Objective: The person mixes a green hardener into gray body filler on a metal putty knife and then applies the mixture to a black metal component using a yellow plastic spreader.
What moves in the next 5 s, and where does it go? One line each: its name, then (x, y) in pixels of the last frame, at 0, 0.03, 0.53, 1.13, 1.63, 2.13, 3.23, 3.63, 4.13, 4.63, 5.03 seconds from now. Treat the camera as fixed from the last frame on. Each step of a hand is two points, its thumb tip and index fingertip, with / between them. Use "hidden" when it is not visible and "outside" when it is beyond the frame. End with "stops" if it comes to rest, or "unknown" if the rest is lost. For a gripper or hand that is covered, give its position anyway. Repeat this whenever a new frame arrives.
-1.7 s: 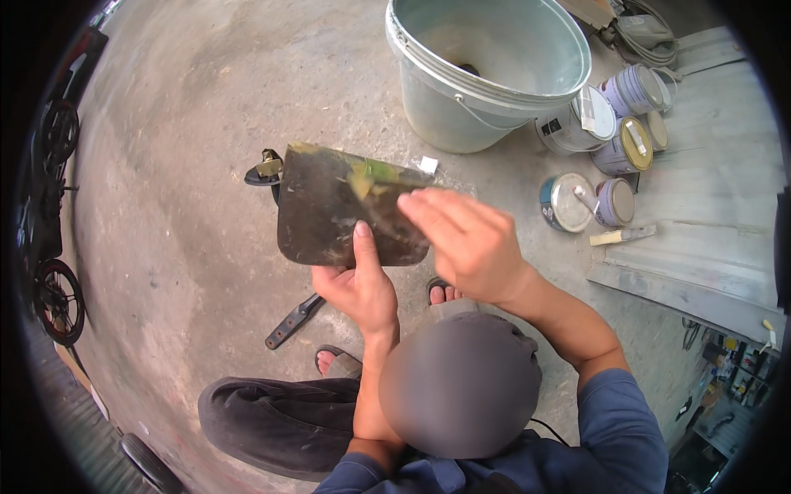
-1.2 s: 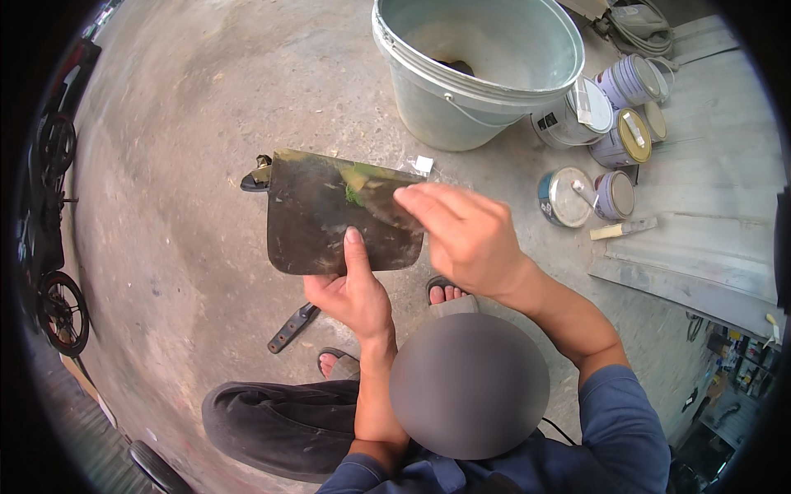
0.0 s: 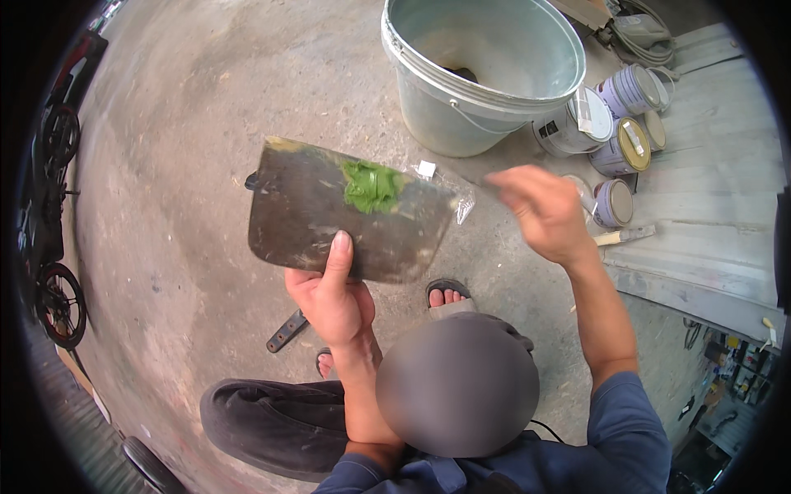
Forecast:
wide metal putty knife: (346, 212) (345, 210) (360, 213) (364, 221) (364, 209) (349, 213) (355, 215) (354, 213) (365, 225) (341, 218) (361, 213)
smaller metal scraper: (472, 182) (496, 177) (433, 190) (452, 206) (438, 182) (400, 208) (406, 205) (405, 205) (442, 194) (435, 202) (496, 160)
left hand: (343, 238)/(321, 215) (345, 238)/(324, 217) (380, 247)/(366, 222) (364, 234)/(343, 210) (384, 228)/(373, 217) (362, 231)/(354, 221) (367, 232)/(356, 221) (364, 230)/(350, 217) (354, 237)/(334, 212) (366, 245)/(354, 229) (342, 229)/(333, 207)
right hand: (502, 197)/(493, 181) (506, 190)/(497, 179) (463, 162)/(442, 162) (490, 221)/(457, 207) (450, 202)/(446, 174) (428, 242)/(404, 217) (447, 223)/(423, 196) (453, 222)/(425, 199) (491, 209)/(459, 198) (462, 175)/(442, 167) (511, 180)/(490, 155)

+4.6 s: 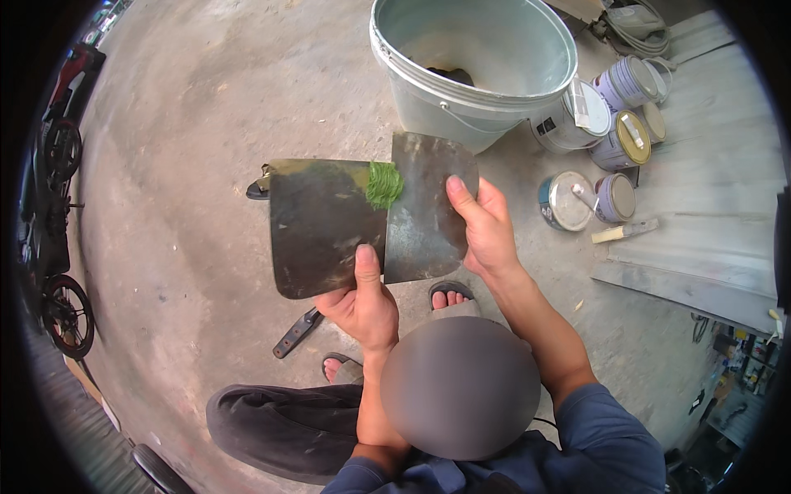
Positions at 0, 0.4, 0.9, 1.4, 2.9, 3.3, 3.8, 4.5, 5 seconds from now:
wide metal putty knife: (336, 226) (358, 220) (352, 226) (363, 212) (349, 222) (356, 226) (333, 218) (350, 218) (353, 221)
smaller metal scraper: (430, 206) (484, 162) (460, 222) (418, 179) (398, 206) (406, 201) (506, 182) (445, 189) (431, 218)
left hand: (362, 252)/(350, 237) (340, 237)/(331, 215) (349, 243)/(331, 220) (380, 233)/(373, 224) (361, 238)/(353, 228) (357, 235)/(340, 219) (337, 244)/(318, 223) (354, 245)/(348, 225) (363, 240)/(342, 217)
right hand: (455, 178)/(436, 171) (500, 182)/(477, 158) (492, 222)/(461, 212) (435, 206)/(424, 179) (441, 220)/(416, 197) (458, 213)/(420, 191) (510, 189)/(496, 170) (481, 163)/(462, 154) (477, 230)/(438, 220)

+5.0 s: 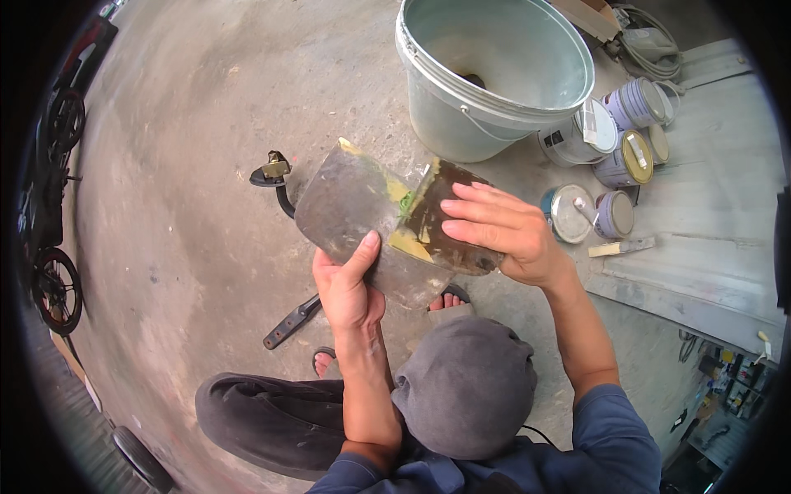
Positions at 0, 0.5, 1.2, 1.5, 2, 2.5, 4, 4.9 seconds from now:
wide metal putty knife: (362, 216) (361, 213) (348, 214) (359, 216) (362, 217) (362, 216) (383, 222) (378, 212)
smaller metal scraper: (442, 219) (454, 193) (394, 223) (406, 206) (414, 199) (415, 205) (484, 170) (435, 189)
left hand: (372, 235)/(351, 211) (379, 232)/(367, 219) (373, 229)/(368, 220) (378, 230)/(371, 222) (377, 231)/(370, 224) (376, 229)/(366, 220) (365, 231)/(351, 206) (396, 230)/(380, 216)
right hand: (486, 234)/(450, 222) (473, 185)/(467, 162) (425, 244)/(409, 216) (432, 236)/(414, 209) (448, 230)/(425, 204) (459, 228)/(434, 205) (525, 182)/(514, 156) (455, 213)/(446, 183)

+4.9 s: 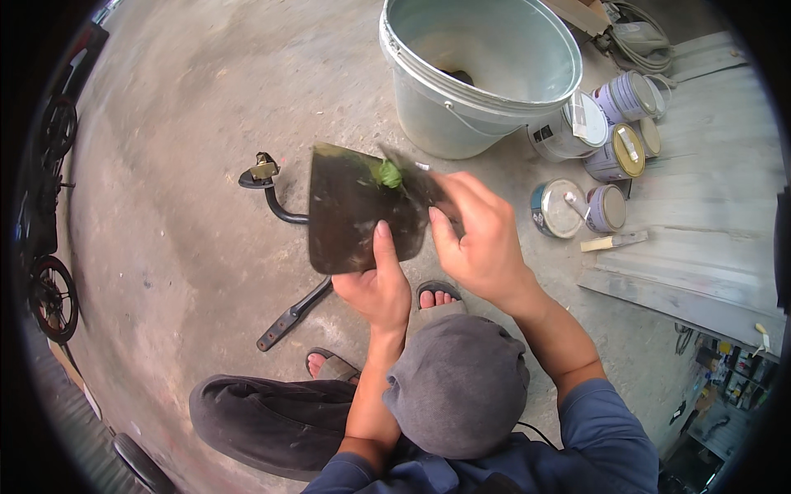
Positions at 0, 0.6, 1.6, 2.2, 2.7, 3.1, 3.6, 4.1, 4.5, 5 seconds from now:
wide metal putty knife: (363, 210) (345, 214) (361, 220) (339, 210) (353, 217) (361, 209) (326, 208) (242, 236) (261, 281) (307, 287)
smaller metal scraper: (420, 185) (390, 218) (414, 193) (495, 193) (462, 172) (436, 215) (513, 228) (501, 247) (425, 241) (396, 237)
left hand: (382, 227)/(365, 214) (361, 230)/(350, 219) (364, 227)/(346, 209) (348, 237)/(324, 218) (341, 233)/(340, 210) (373, 233)/(357, 207) (314, 228)/(299, 207) (231, 252)/(231, 238) (267, 289)/(259, 283) (306, 297)/(295, 292)
right hand: (441, 209)/(431, 179) (426, 240)/(406, 211) (461, 214)/(426, 191) (512, 189)/(501, 173) (499, 162)/(481, 148) (469, 232)/(441, 218) (523, 234)/(516, 224) (515, 243)/(513, 238) (433, 231)/(431, 217) (403, 226)/(400, 213)

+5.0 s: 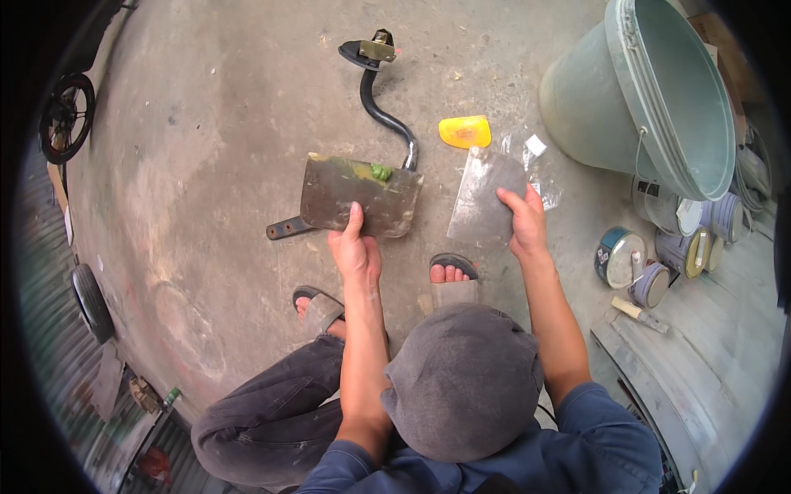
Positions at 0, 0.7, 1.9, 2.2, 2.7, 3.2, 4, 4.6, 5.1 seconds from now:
wide metal putty knife: (361, 196) (393, 192) (331, 193) (312, 206) (306, 220) (319, 207) (364, 155) (399, 187) (414, 217)
smaller metal scraper: (487, 198) (498, 212) (491, 195) stops
yellow plastic spreader: (465, 131) (465, 131) (464, 134) (400, 140) (361, 121) (422, 79) (503, 168) (466, 177) (550, 149)
curved black metal bar: (410, 151) (410, 151) (410, 151) (410, 151) (367, 155) (340, 135) (413, 215) (374, 128) (401, 140)
left hand: (356, 207)/(344, 195) (382, 196)/(376, 181) (320, 213)/(324, 197) (290, 209)/(301, 188) (298, 221)/(304, 195) (294, 210)/(323, 167) (363, 176)/(348, 144) (394, 196)/(376, 174) (401, 211)/(401, 204)
right hand: (499, 190)/(500, 175) (496, 214)/(495, 207) (467, 142)/(491, 127) (398, 154)/(407, 134) (367, 131)/(378, 128) (421, 91)/(418, 101) (505, 171)/(507, 146) (478, 171)/(463, 157) (559, 148)/(544, 130)

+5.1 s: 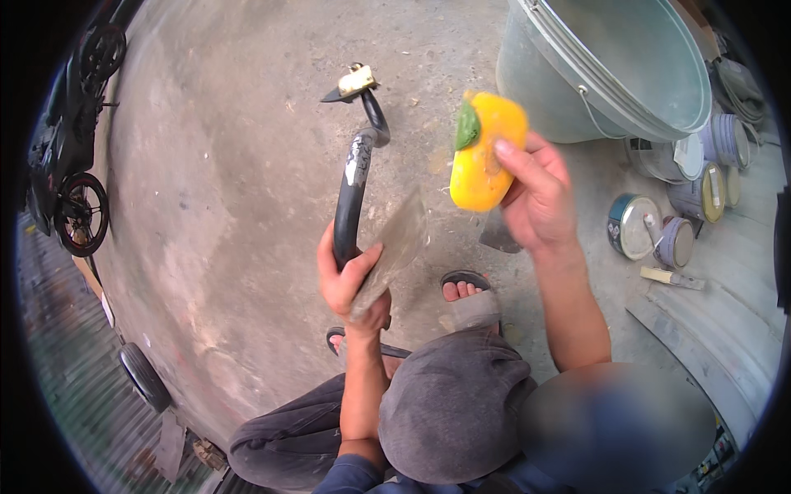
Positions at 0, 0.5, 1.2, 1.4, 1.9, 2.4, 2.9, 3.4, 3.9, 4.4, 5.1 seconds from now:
wide metal putty knife: (391, 252) (402, 277) (427, 285) (429, 288) (443, 291) (471, 294) (483, 287) (482, 292) (386, 266) stops
yellow plastic spreader: (487, 152) (456, 158) (443, 205) (435, 223) (463, 181) (468, 235) (479, 213) (482, 215) (471, 223) (467, 223) (463, 232)
curved black metal bar: (352, 191) (404, 215) (416, 231) (411, 239) (430, 233) (452, 254) (469, 251) (465, 246) (453, 245) stops
left hand: (380, 249)/(374, 245) (398, 280)/(396, 271) (409, 294)/(412, 283) (404, 300)/(411, 284) (416, 299)/(420, 288) (439, 307)/(443, 294) (453, 301)/(452, 294) (453, 296)/(450, 289) (454, 287)/(447, 269) (434, 284)/(445, 268) (454, 289)/(446, 267)
right hand: (497, 147)/(479, 134) (466, 164)/(455, 152) (459, 217)/(452, 202) (460, 230)/(447, 218) (473, 188)/(467, 176) (494, 236)/(476, 227) (500, 218)/(486, 210) (504, 221)/(489, 212) (492, 227)/(477, 218) (480, 228)/(469, 219) (478, 235)/(461, 227)

